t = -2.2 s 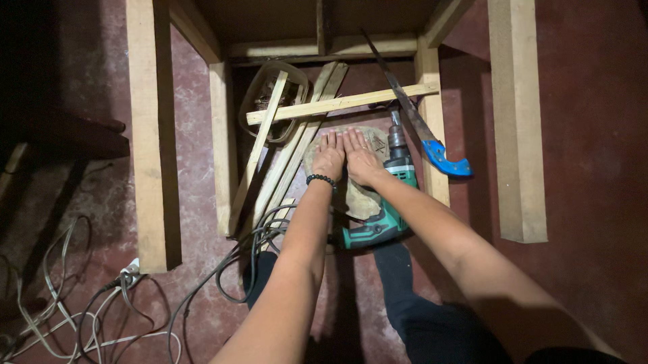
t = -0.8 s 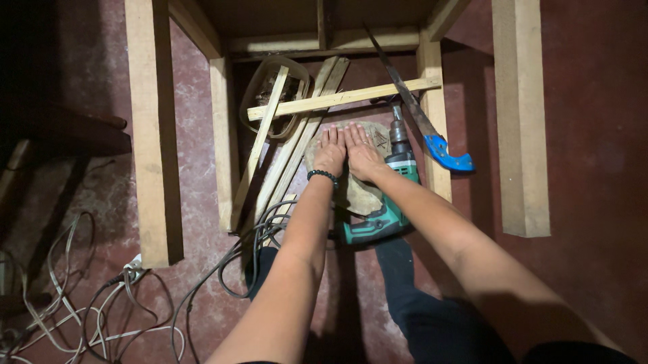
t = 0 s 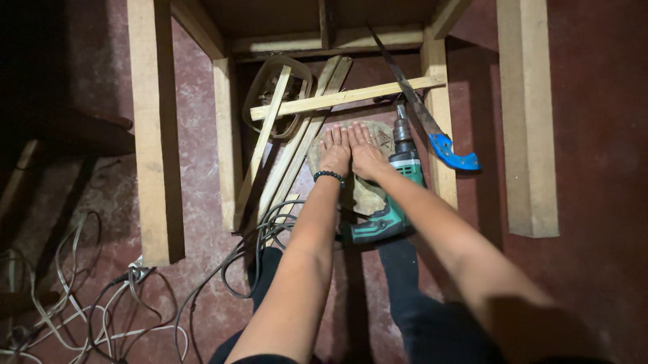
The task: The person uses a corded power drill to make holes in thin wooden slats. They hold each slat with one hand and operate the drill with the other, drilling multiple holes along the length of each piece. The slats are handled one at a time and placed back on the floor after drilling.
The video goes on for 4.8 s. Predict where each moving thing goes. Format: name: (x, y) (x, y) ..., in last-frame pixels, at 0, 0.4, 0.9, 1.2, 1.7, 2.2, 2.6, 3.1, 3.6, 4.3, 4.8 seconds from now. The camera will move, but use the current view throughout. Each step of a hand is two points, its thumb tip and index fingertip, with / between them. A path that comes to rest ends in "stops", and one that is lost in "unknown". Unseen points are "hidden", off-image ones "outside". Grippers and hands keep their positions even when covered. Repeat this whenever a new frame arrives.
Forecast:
thin wooden slat with pencil marks: (347, 97) (347, 97) (347, 97) (347, 97) (347, 97) (347, 97) (347, 97) (347, 97) (347, 97) (343, 103) (338, 127)
thin wooden slat: (260, 146) (260, 146) (260, 146) (260, 146) (260, 146) (261, 148) (277, 143) (291, 173) (273, 179) stops
left hand: (343, 154)/(343, 129) (347, 158)/(344, 131) (344, 145)/(346, 118) (336, 135)/(337, 119) (322, 121)/(323, 105) (289, 133)/(284, 127) (292, 135)/(293, 133) (318, 148)/(312, 149) (296, 135)/(296, 133) (309, 118)/(319, 116) (306, 146)/(311, 134)
right hand: (356, 157)/(350, 125) (354, 156)/(352, 126) (356, 150)/(350, 117) (362, 139)/(355, 122) (371, 123)/(367, 115) (424, 118)/(428, 105) (393, 119)/(395, 99) (360, 128)/(356, 112) (377, 128)/(374, 114) (393, 114)/(392, 106) (418, 119)/(421, 103)

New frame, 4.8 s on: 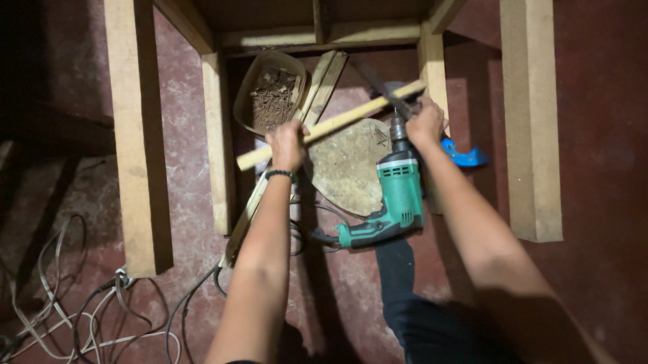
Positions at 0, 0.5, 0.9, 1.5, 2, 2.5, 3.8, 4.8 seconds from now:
green corded power drill: (400, 192) (400, 192) (400, 192) (400, 192) (400, 192) (400, 192) (397, 193) (382, 156)
thin wooden slat with pencil marks: (332, 124) (332, 133) (331, 138) (331, 140) (330, 137) (325, 145) (318, 151) (318, 151)
hand saw with blue handle: (410, 114) (412, 121) (412, 104) (395, 94) stops
left hand: (299, 144)/(305, 132) (300, 151)/(305, 137) (298, 152)/(304, 141) (299, 162)/(304, 144) (290, 156)/(299, 143) (304, 152)/(306, 132) (390, 178)/(369, 183) (367, 130)/(376, 131)
right hand: (414, 116)/(417, 99) (420, 131)/(414, 114) (407, 106)/(399, 99) (405, 101)/(396, 90) (410, 113)/(416, 96) (379, 135)/(406, 106) (379, 142)/(391, 132) (400, 105)/(386, 103)

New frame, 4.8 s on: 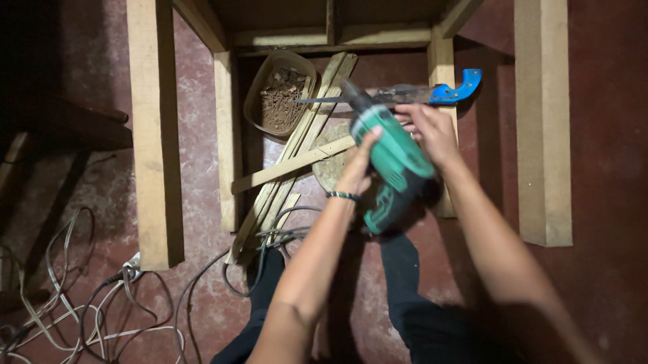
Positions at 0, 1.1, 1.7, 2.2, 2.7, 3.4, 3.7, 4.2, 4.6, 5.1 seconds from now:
green corded power drill: (393, 157) (409, 132) (405, 141) (412, 143) (411, 143) (417, 135) (423, 130) (435, 126) (425, 114) (428, 125)
thin wooden slat with pencil marks: (326, 151) (329, 148) (339, 144) (339, 140) (374, 148) (384, 146) (356, 100) (347, 87) (295, 113) (294, 137)
left hand: (377, 131)/(384, 132) (306, 175)/(302, 149) (304, 148)/(308, 135) (302, 153)/(307, 144) (328, 153)/(338, 143) (350, 166)/(349, 151) (340, 173)/(325, 160) (354, 175)/(351, 174) (340, 167)/(332, 166) (327, 122)/(321, 123)
right hand: (411, 107)/(396, 104) (417, 169)/(395, 151) (416, 182)/(401, 162) (423, 187)/(408, 163) (424, 187)/(412, 160) (426, 181)/(414, 159) (430, 178)/(420, 151) (436, 173)/(426, 146) (428, 161)/(417, 134) (433, 172)/(420, 148)

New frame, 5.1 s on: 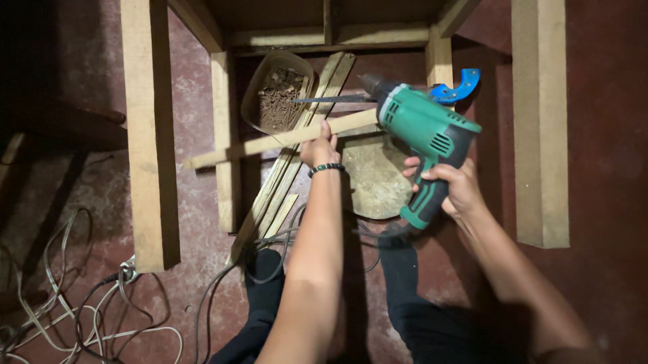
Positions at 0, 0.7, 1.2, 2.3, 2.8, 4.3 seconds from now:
green corded power drill: (425, 126) (427, 143) (432, 161) (425, 161) stops
thin wooden slat with pencil marks: (292, 138) (278, 152) stops
left hand: (324, 123)/(319, 124) (324, 149)/(319, 140) (316, 143)/(322, 133) (317, 144)/(324, 135) (318, 142)/(325, 135) (321, 139)/(329, 135)
right hand: (430, 174)/(417, 150) (434, 188)/(422, 166) (446, 203)/(433, 188) (441, 198)/(431, 188) stops

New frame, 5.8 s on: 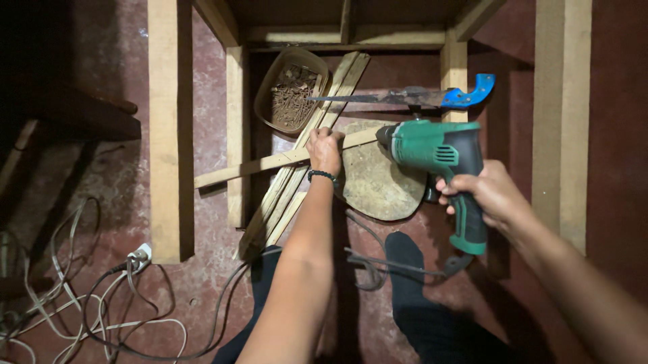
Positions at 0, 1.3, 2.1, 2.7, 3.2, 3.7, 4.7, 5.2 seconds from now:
green corded power drill: (436, 149) (423, 143) (427, 126) (427, 118) (425, 117) (457, 134) (445, 124) (428, 118)
right hand: (450, 185)/(443, 178) (428, 172)/(428, 176) (434, 156)/(436, 153) (434, 146)/(436, 143) (434, 146)/(436, 148) (462, 169)/(457, 163) (453, 152)/(449, 151) (436, 144)/(437, 144)

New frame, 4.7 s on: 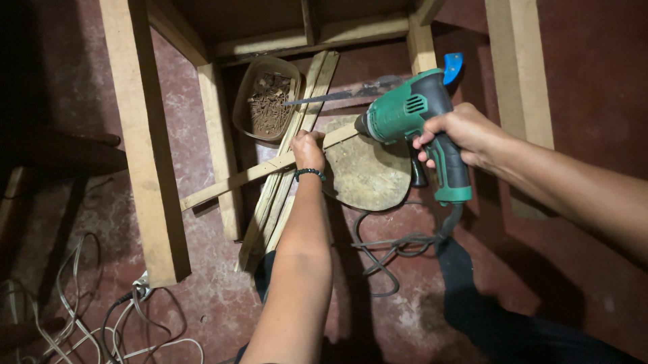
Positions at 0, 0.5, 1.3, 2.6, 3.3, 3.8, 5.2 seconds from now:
green corded power drill: (412, 109) (395, 107) (385, 110) (384, 112) (388, 108) (396, 100) (399, 98)
right hand: (424, 135)/(421, 135) (406, 130)/(408, 130) (395, 131)/(398, 132) (391, 137)/(396, 136) (398, 128)/(400, 131) (408, 125)/(409, 127) (411, 122)/(411, 126)

